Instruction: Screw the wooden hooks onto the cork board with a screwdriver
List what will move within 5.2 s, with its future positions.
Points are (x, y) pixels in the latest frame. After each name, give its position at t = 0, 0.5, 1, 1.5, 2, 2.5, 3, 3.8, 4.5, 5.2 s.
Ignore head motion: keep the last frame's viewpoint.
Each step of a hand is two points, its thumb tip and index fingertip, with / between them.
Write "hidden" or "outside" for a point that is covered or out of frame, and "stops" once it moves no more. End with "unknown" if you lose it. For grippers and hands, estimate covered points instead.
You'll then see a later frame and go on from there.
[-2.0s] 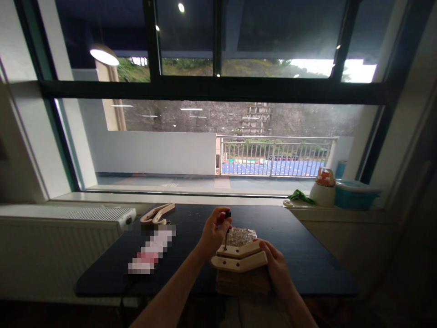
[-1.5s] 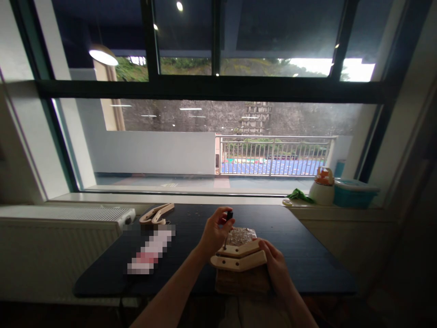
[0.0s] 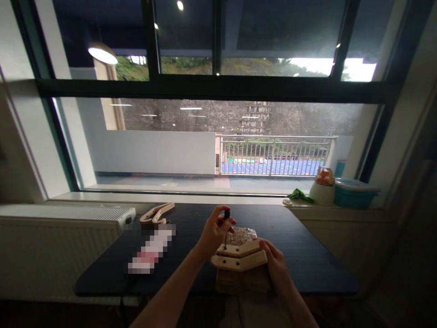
left hand: (233, 219)/(230, 212) (235, 222)/(234, 210) (234, 221)/(235, 210) (231, 220)/(233, 206) (235, 221)/(235, 208) (233, 219)/(231, 208) (233, 221)/(233, 211) (236, 222)/(236, 209) (237, 229)/(238, 229) (219, 236)/(225, 243)
right hand: (260, 242)/(253, 239) (260, 242)/(253, 239) (260, 243)/(253, 239) (261, 242)/(253, 240) (260, 242)/(253, 239) (260, 242)/(253, 239) (260, 242)/(253, 239) (261, 242)/(253, 239) (237, 214)/(233, 211) (224, 215)/(227, 221)

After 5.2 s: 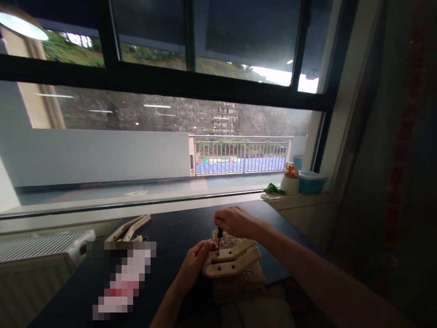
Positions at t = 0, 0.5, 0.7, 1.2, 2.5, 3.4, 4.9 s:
right hand: (216, 221)/(218, 226) (213, 232)/(213, 232) (212, 231)/(212, 231) (216, 230)/(216, 229) (213, 228)/(214, 227) (217, 230)/(212, 229) (217, 230)/(212, 229)

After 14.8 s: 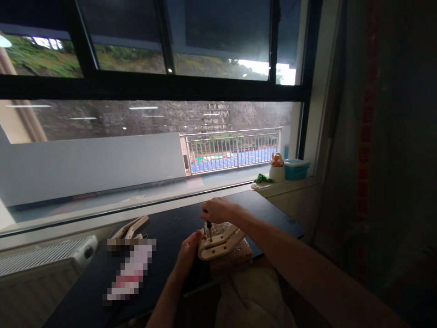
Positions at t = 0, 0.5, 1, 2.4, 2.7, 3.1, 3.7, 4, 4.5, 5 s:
right hand: (201, 216)/(205, 215) (206, 217)/(204, 217) (207, 220)/(205, 220) (204, 216)/(209, 215) (206, 220)/(203, 220) (203, 221)/(204, 220) (208, 220)/(204, 221) (205, 220)/(206, 218) (208, 222)/(205, 222) (211, 219)/(213, 218)

